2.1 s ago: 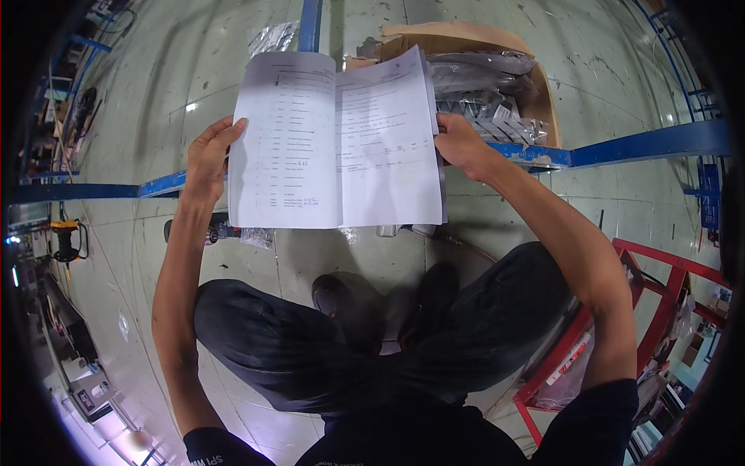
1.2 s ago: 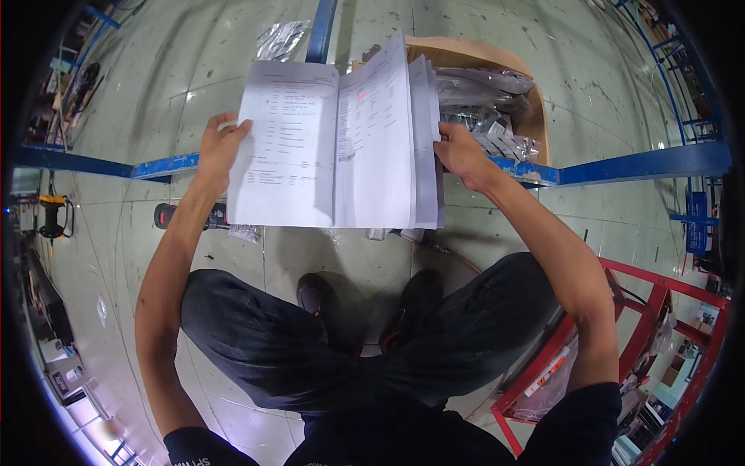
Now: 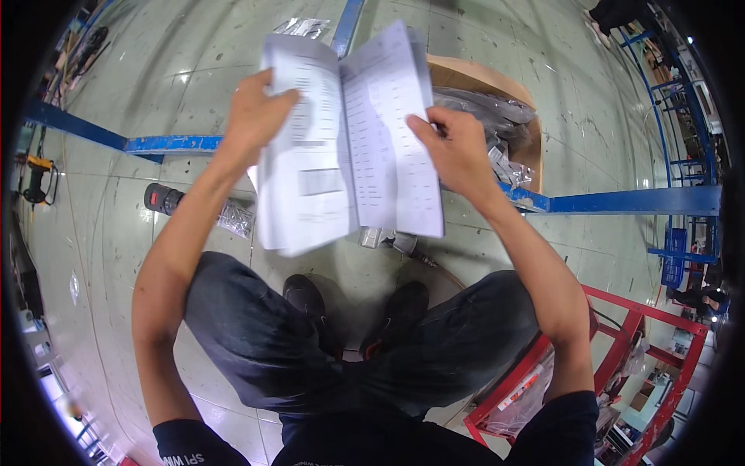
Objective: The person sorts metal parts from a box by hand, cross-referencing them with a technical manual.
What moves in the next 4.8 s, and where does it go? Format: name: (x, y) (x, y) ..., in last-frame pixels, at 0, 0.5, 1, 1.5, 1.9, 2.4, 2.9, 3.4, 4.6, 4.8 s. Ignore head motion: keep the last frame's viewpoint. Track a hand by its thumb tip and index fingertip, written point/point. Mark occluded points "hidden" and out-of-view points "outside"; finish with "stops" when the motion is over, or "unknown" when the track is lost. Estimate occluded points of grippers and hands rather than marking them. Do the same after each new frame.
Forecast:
white printed technical manual: (348, 142) (355, 155) (369, 157) (359, 154) (378, 154) (372, 161) (372, 155) (357, 146) stops
left hand: (294, 96)/(296, 80) (374, 83)/(346, 79) (331, 105)/(343, 86) (266, 102)/(279, 80) (302, 123)/(310, 93) (312, 134)/(322, 108) (379, 102)/(361, 113) (261, 107)/(267, 108) (265, 96)/(275, 100) (266, 96)/(275, 102)
right hand: (408, 125)/(418, 127) (368, 134)/(397, 139) (423, 127)/(425, 134) (453, 150)/(452, 150) (462, 148)/(460, 148) (460, 159)/(454, 154) (407, 147)/(429, 149) (462, 137)/(466, 139) (470, 144)/(467, 146) (469, 145)/(466, 147)

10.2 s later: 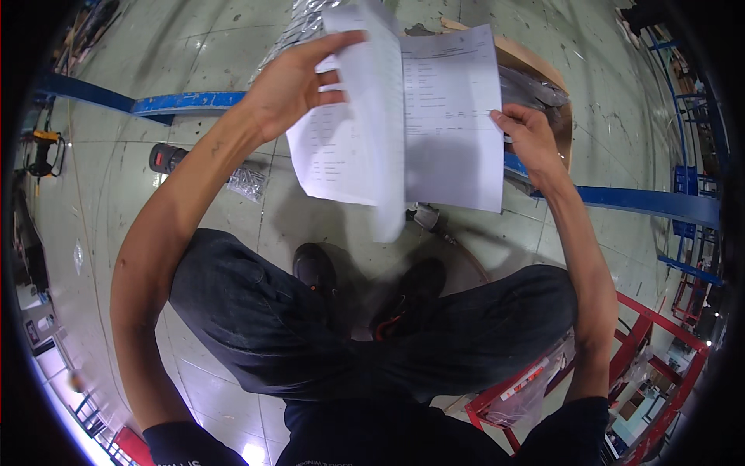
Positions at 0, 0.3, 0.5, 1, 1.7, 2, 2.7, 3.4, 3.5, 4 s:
left hand: (347, 37)/(365, 41) (336, 84)/(333, 59) (325, 83)/(314, 60) (358, 72)/(364, 45) (311, 72)/(301, 41) (290, 74)/(274, 44) (314, 75)/(305, 53) (325, 87)/(339, 69) (331, 83)/(345, 68) (396, 75)/(380, 84)
right hand: (493, 113)/(487, 114) (491, 123)/(485, 127) (494, 120)/(489, 123) (482, 122)/(481, 126) (484, 131)/(481, 127) (485, 135)/(482, 129) (484, 136)/(483, 128) (480, 135)/(481, 128) (480, 137)/(484, 131) (426, 129)/(457, 118)

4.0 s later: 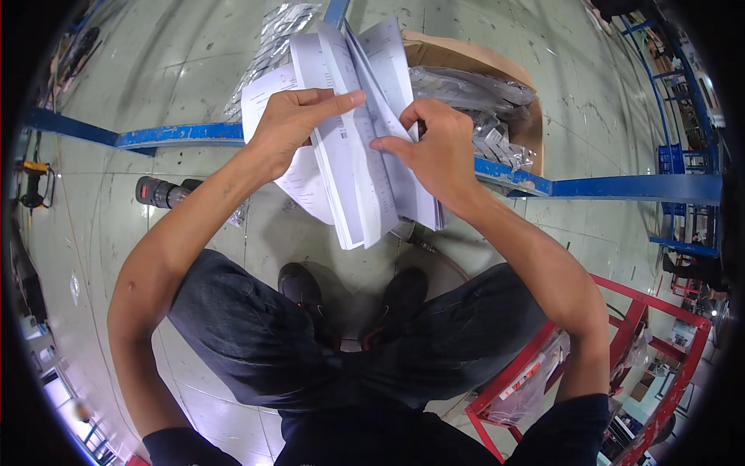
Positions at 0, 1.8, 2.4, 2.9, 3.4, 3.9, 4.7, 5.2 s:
white printed technical manual: (359, 137) (355, 105) (356, 107) (356, 108) stops
left hand: (350, 98)/(339, 107) (243, 77)/(254, 82) (245, 80)/(256, 84) (246, 80)/(258, 84) (247, 83)/(258, 86) stops
right hand: (383, 146)/(412, 132) (464, 105)/(482, 114) (462, 108)/(482, 118) stops

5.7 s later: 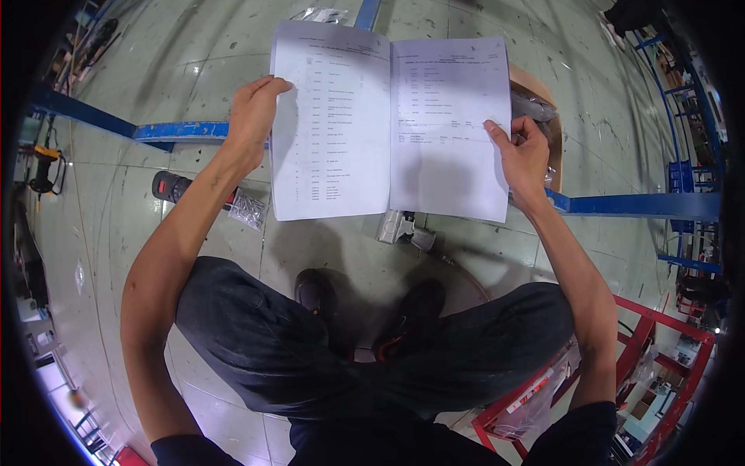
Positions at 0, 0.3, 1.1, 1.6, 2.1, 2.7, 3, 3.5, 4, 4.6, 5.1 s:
white printed technical manual: (390, 126) (390, 126) (390, 129) (391, 132) (392, 134) (391, 135) (392, 136) (391, 140) (392, 143) (390, 150) (385, 148)
left hand: (287, 85)/(295, 89) (288, 84)/(296, 89) (290, 86)/(298, 90) (292, 89)/(299, 94) (293, 90)/(300, 96) (294, 90)/(299, 95) (294, 90)/(300, 95) (298, 91)/(304, 95) (304, 96)/(310, 99) (308, 101)/(316, 104) (301, 99)/(310, 101)
right hand: (490, 125)/(507, 138) (489, 125)/(506, 139) (489, 125)/(504, 139) (491, 123)/(502, 135) (493, 123)/(502, 136) (492, 122)/(500, 135) (491, 123)/(500, 134) (489, 125)/(495, 132) (487, 130)/(489, 129) (483, 145)/(473, 153) (484, 145)/(476, 151)

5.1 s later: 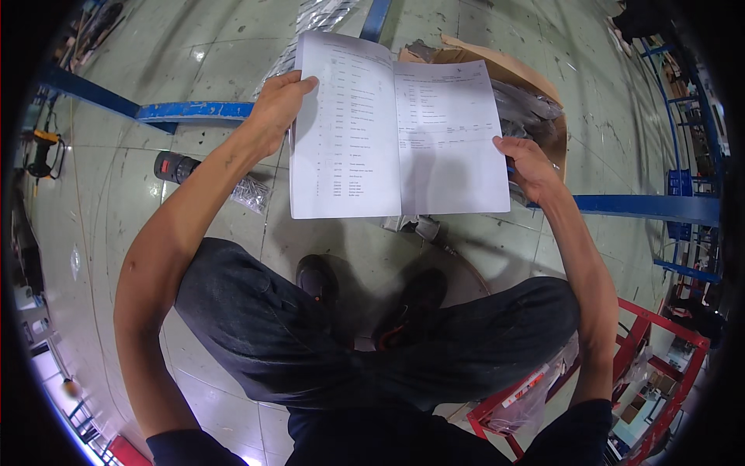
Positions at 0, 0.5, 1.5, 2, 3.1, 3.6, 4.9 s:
white printed technical manual: (397, 134) (400, 131) (412, 140) (400, 136) (423, 143) (418, 135) (410, 130)
left hand: (315, 80)/(323, 83) (315, 77)/(322, 81) (345, 97)/(348, 100) (341, 82)/(348, 93) (337, 93)/(344, 103) (337, 75)/(350, 86) (340, 65)/(338, 60)
right hand: (494, 138)/(485, 143) (499, 129)/(494, 134) (483, 138)/(481, 136) (467, 104)/(447, 124) (506, 131)/(508, 133) (507, 137)/(508, 140) (489, 133)/(490, 134)

